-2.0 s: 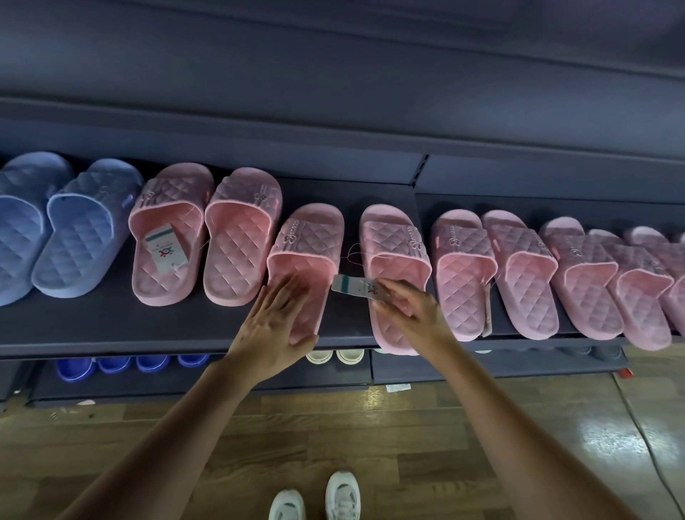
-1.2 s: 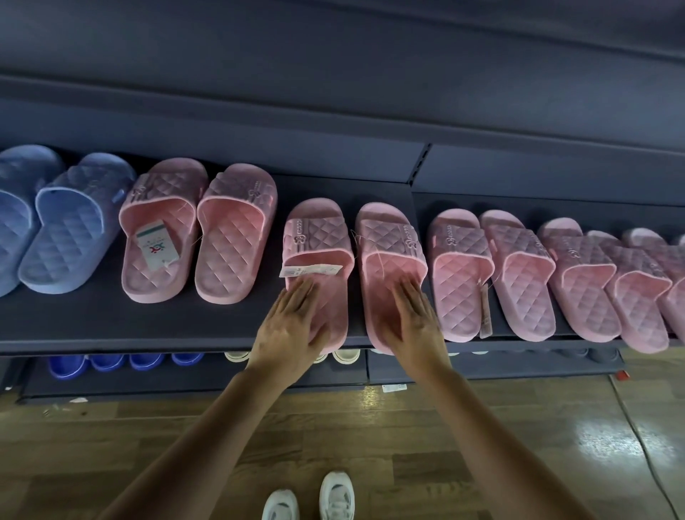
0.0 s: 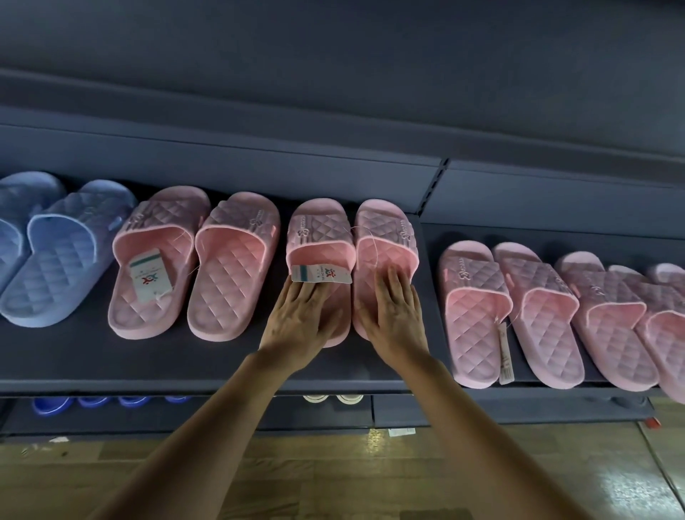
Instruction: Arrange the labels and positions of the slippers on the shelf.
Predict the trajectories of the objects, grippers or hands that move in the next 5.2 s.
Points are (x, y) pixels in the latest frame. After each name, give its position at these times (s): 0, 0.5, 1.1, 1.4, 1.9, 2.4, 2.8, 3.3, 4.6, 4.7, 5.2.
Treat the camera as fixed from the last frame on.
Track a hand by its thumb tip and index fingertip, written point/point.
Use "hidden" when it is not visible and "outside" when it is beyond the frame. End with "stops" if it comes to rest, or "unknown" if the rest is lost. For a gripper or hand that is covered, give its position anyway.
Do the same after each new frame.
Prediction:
pink quilted slipper: (473, 311) (473, 311) (473, 311) (473, 311) (473, 311) (466, 307) (467, 307) (471, 301) (470, 276) stops
pink quilted slipper: (539, 314) (539, 314) (539, 314) (539, 314) (539, 314) (539, 314) (539, 314) (539, 314) (518, 278) stops
white slipper tag: (505, 354) (505, 354) (505, 354) (505, 354) (513, 353) (521, 352) (527, 351) (552, 338) (520, 304) (520, 303) (530, 306)
left hand: (340, 308)/(335, 272) (345, 309)/(334, 276) (352, 320)/(331, 281) (379, 331)/(362, 286) (481, 332)/(467, 281) (466, 394)/(463, 350) (460, 409)/(464, 357) (488, 397)/(482, 357) (497, 327)/(476, 283) (499, 327)/(477, 283) (536, 322)/(521, 285)
right hand: (359, 303)/(382, 260) (360, 305)/(380, 264) (374, 314)/(391, 270) (416, 331)/(431, 283) (528, 347)/(536, 301) (522, 360)/(515, 331) (516, 339)/(531, 354) (553, 334)/(549, 327) (504, 325)/(510, 298) (504, 326)/(509, 297) (574, 348)/(579, 309)

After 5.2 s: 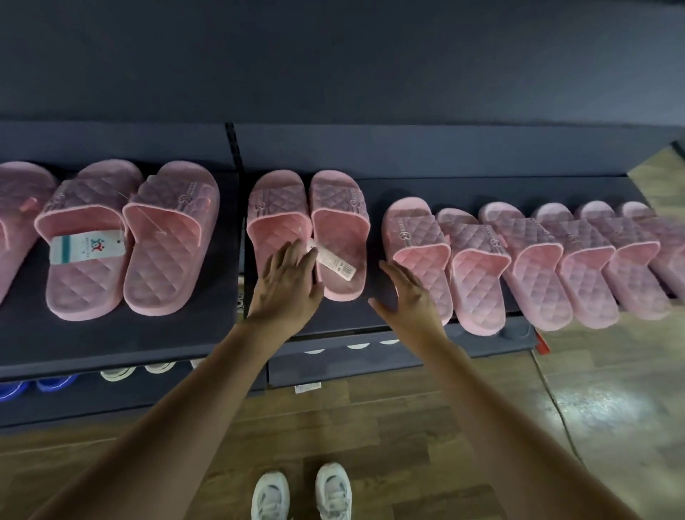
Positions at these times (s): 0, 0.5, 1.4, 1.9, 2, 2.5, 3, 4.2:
pink quilted slipper: (417, 254) (417, 254) (423, 258) (421, 259) (420, 256) (431, 254) (430, 252) (412, 224)
pink quilted slipper: (475, 270) (475, 270) (478, 260) (489, 260) (492, 261) (494, 269) (485, 267) (458, 224)
white and teal slipper tag: hidden hidden hidden hidden (461, 291) (456, 282) (420, 281) (436, 250)
left hand: (322, 275)/(314, 238) (400, 304)/(400, 266) (456, 319)/(413, 288) (432, 323)/(412, 279) (424, 314)/(411, 271) (453, 285)/(442, 283) (420, 286)/(399, 255) (426, 261)/(414, 223)
right hand: (370, 296)/(381, 257) (453, 303)/(458, 271) (447, 285)/(445, 279) (456, 265)/(460, 266) (467, 258)/(469, 260) (467, 246)/(469, 252) (480, 288)/(486, 274) (435, 261)/(446, 226)

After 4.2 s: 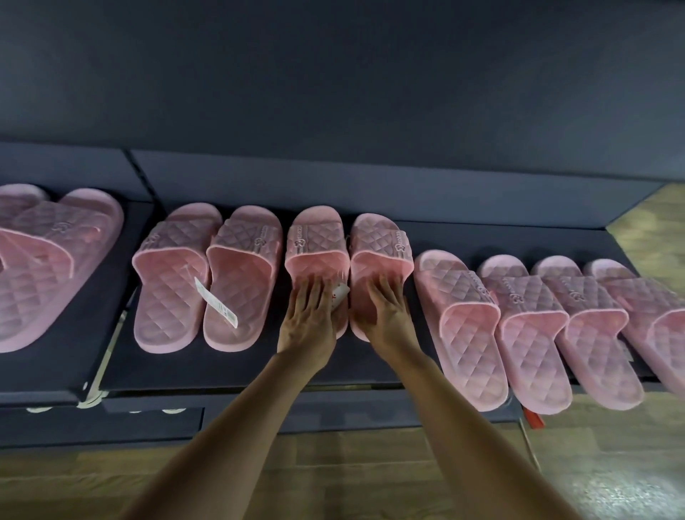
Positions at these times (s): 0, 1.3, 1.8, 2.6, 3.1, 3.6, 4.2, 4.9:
pink quilted slipper: (462, 327) (466, 326) (476, 325) (478, 324) (519, 279) (559, 315) (543, 324) (544, 327)
pink quilted slipper: (528, 332) (529, 327) (527, 330) (542, 324) (558, 329) (461, 329) (475, 340) (475, 324)
left hand: (338, 311)/(324, 267) (490, 380)/(478, 345) (486, 327)/(477, 283) (478, 320)/(472, 293) (519, 295)/(517, 277) (479, 292)/(436, 264) (491, 357)/(473, 297) (494, 325)/(480, 284)
right hand: (351, 311)/(370, 272) (534, 360)/(533, 333) (527, 323)/(528, 279) (558, 307)/(562, 260) (571, 301)/(572, 255) (468, 319)/(461, 269) (520, 318)/(529, 268) (524, 321)/(540, 276)

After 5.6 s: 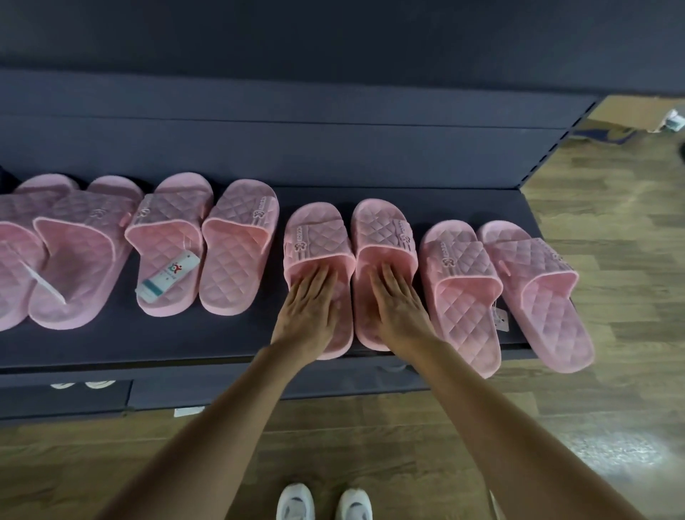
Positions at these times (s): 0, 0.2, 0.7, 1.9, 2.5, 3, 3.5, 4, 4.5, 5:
pink quilted slipper: (383, 270) (380, 250) (379, 241) (402, 241) stops
pink quilted slipper: (319, 276) (319, 254) (315, 243) stops
pink quilted slipper: (461, 296) (461, 296) (461, 296) (461, 296) (473, 290) (443, 288) (440, 289) (445, 293) (441, 293) (438, 289)
pink quilted slipper: (537, 294) (537, 294) (537, 294) (537, 294) (562, 284) (540, 283) (540, 283) (540, 283) (540, 283) (528, 284)
white slipper tag: (500, 318) (500, 318) (500, 318) (500, 318) (500, 318) (484, 318) (486, 320) (517, 317) (485, 332) (493, 329)
left hand: (337, 302)/(332, 262) (336, 270)/(330, 238) (330, 257)/(326, 226) (659, 344)/(579, 281) (528, 362)/(502, 326) (488, 379)/(465, 324) (479, 374)/(458, 331) (476, 343)/(462, 304) (460, 365)/(438, 309) (487, 328)/(453, 300)
right hand: (372, 298)/(374, 256) (370, 274)/(372, 237) (364, 266)/(370, 230) outside (592, 367)/(569, 332) (501, 346)/(486, 313) (501, 342)/(506, 341) (546, 297)/(543, 307) (526, 306)/(516, 288) (524, 334)/(532, 295)

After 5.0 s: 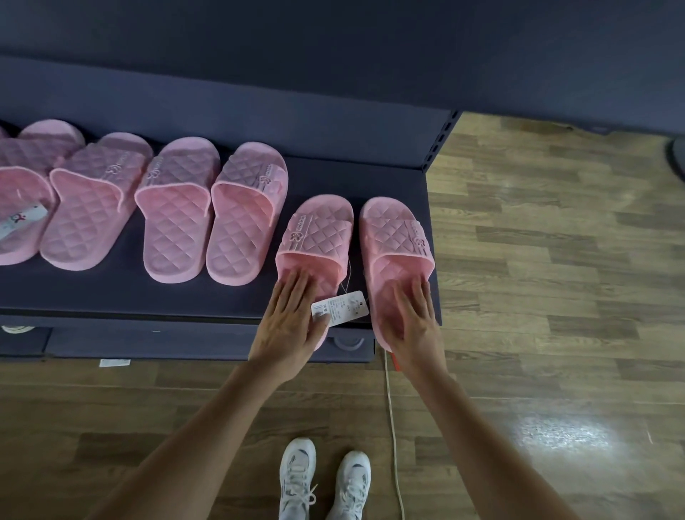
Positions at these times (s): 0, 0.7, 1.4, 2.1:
pink quilted slipper: (314, 266) (318, 256) (324, 241) (326, 212)
pink quilted slipper: (397, 268) (392, 258) (388, 246) (388, 217)
white slipper tag: (340, 309) (331, 282) (347, 265) (347, 265)
left hand: (328, 307)/(312, 277) (309, 286)/(316, 255) (333, 278)/(325, 241) (334, 244)/(331, 210)
right hand: (378, 317)/(396, 280) (367, 305)/(392, 263) (383, 292)/(385, 249) (374, 255)/(383, 221)

